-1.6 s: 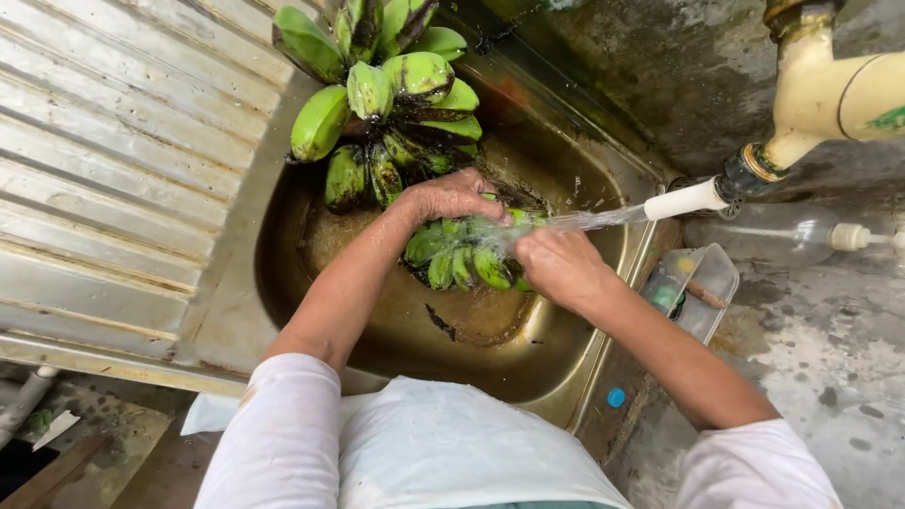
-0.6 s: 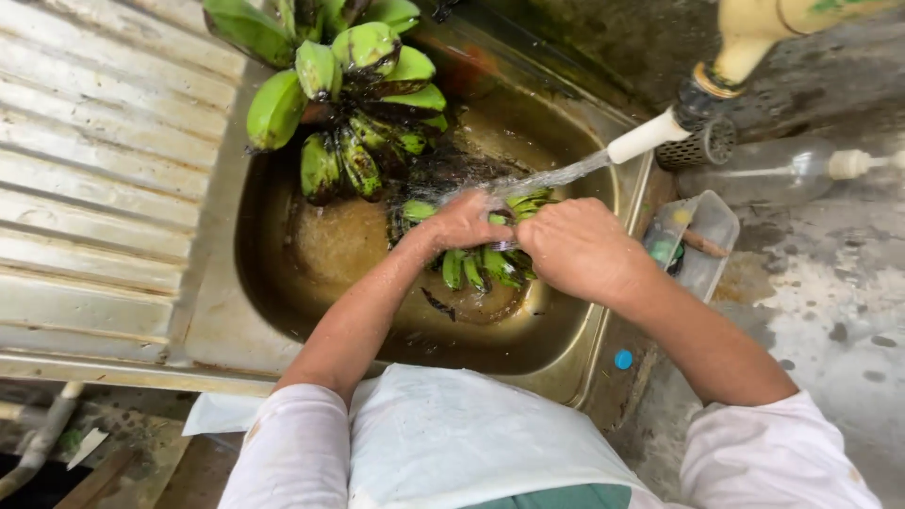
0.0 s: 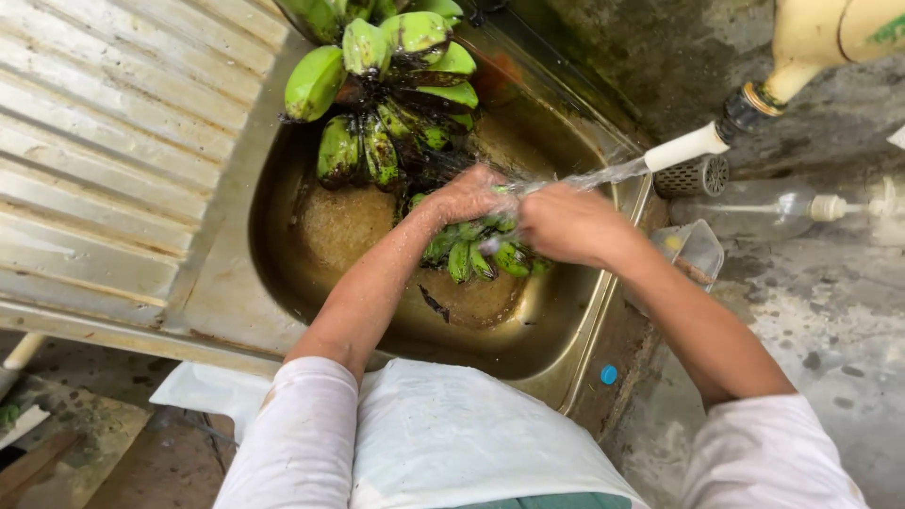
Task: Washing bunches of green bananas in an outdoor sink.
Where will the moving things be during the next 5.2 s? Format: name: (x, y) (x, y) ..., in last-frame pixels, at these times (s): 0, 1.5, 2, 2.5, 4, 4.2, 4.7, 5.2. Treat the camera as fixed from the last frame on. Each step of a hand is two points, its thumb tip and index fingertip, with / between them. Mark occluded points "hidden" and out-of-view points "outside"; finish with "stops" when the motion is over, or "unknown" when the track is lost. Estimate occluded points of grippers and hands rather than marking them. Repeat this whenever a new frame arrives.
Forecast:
small bunch of green bananas: (478, 240) (526, 201) (510, 197) (515, 173) (512, 243) (507, 216) (534, 207) (529, 213)
toothbrush: (498, 243) (555, 279) stops
left hand: (517, 198)/(506, 186) (519, 163)/(509, 168) (510, 146)/(498, 149) (506, 127)/(495, 132) (496, 185)/(490, 192) (494, 167)/(492, 189) (496, 191)/(506, 192) (516, 205)/(513, 204)
right hand: (544, 221)/(541, 230) outside unknown

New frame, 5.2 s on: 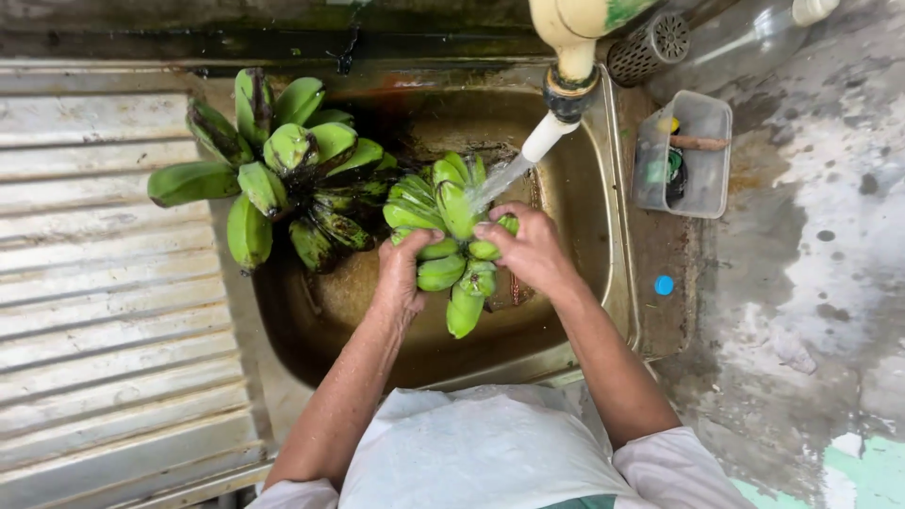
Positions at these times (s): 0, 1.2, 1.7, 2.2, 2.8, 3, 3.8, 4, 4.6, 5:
small bunch of green bananas: (452, 233) (444, 184) (446, 176) (449, 177) (453, 175) (443, 176) (455, 221) (463, 231) (440, 215) (455, 238)
toothbrush: (515, 287) (515, 287) (510, 257) (505, 222) (510, 204) (507, 229) (525, 263) (525, 263) (525, 263) (492, 269)
left hand: (433, 237)/(436, 231) (433, 160)/(431, 161) (428, 154)/(426, 153) (446, 171)/(414, 149) (446, 179)/(424, 160) (436, 173)/(424, 165) (447, 244)/(440, 210) (451, 267)/(448, 217) (425, 233)/(419, 200) (449, 263)/(441, 210)
right hand: (476, 232)/(486, 218) (494, 211)/(475, 181) (501, 256)/(506, 247) (517, 253)/(518, 231) (516, 229)/(521, 209) (516, 261)/(516, 242) (505, 190)/(498, 190) (516, 184)/(500, 187) (472, 201)/(472, 196) (525, 266)/(500, 242)

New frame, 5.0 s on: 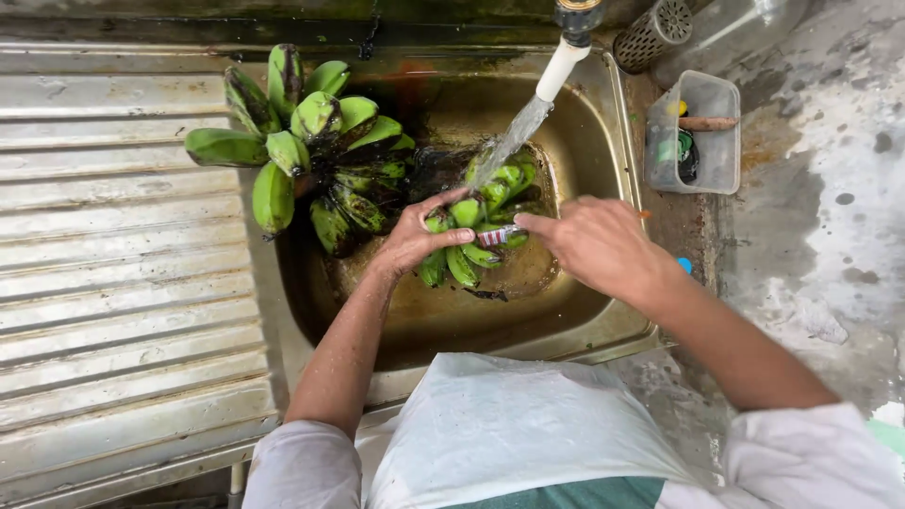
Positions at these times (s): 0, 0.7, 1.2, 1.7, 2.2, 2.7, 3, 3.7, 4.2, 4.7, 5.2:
small bunch of green bananas: (478, 215) (462, 218) (484, 189) (498, 158) (468, 228) (477, 233) (459, 235) (473, 245) (491, 237) stops
toothbrush: (512, 230) (474, 216) (515, 231) (532, 197) (610, 246) (523, 211) (512, 255) (523, 208) (501, 207) (497, 191) (495, 176)
left hand: (472, 238)/(465, 190) (457, 214)/(454, 187) (461, 157)/(455, 159) (474, 150)/(469, 146) (470, 246)/(456, 212) (449, 237)/(436, 222) (446, 240)/(416, 214) (465, 213)/(414, 219) (485, 196)/(466, 168) (477, 193)/(462, 166) (470, 197)/(464, 180)
right hand: (546, 236)/(521, 214) (535, 213)/(538, 215) (553, 247)/(545, 223) (541, 241)/(528, 231) (623, 289)/(609, 282) (538, 237)/(528, 222) (538, 276)/(519, 262) (512, 241)/(514, 245) (515, 224)/(521, 210) (511, 206)/(515, 223) (501, 202)/(508, 222)

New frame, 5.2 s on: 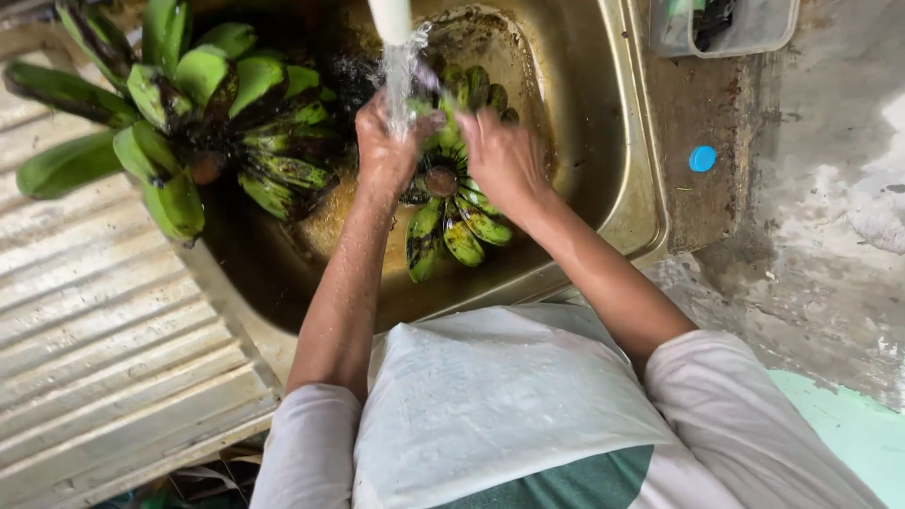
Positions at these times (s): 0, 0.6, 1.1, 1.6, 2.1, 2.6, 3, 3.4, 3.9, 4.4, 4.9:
small bunch of green bananas: (458, 170) (458, 170) (458, 170) (458, 170) (458, 170) (458, 170) (458, 170) (451, 176) (447, 164) (461, 149) (490, 120)
toothbrush: (444, 96) (443, 64) (470, 58) (502, 97) (465, 114) (453, 124) (450, 128) (480, 120) (486, 125) (501, 113) (461, 154)
left hand: (428, 116)/(419, 92) (428, 119)/(419, 103) (434, 113)/(387, 79) (413, 85)/(394, 98) (420, 101)/(372, 96) (429, 106)/(380, 87) (421, 108)/(368, 81) (447, 149)/(352, 105) (417, 151)/(392, 148) (455, 138)/(451, 134) (441, 103)/(434, 104)
right hand: (465, 121)/(481, 143) (463, 105)/(478, 131) (488, 90)/(483, 105) (516, 134)/(509, 129) (494, 150)/(484, 108) (490, 168)/(470, 120) (504, 152)/(474, 113) (519, 156)/(498, 118) (530, 152)/(503, 109) (525, 168)/(516, 127) (524, 197)/(484, 155)

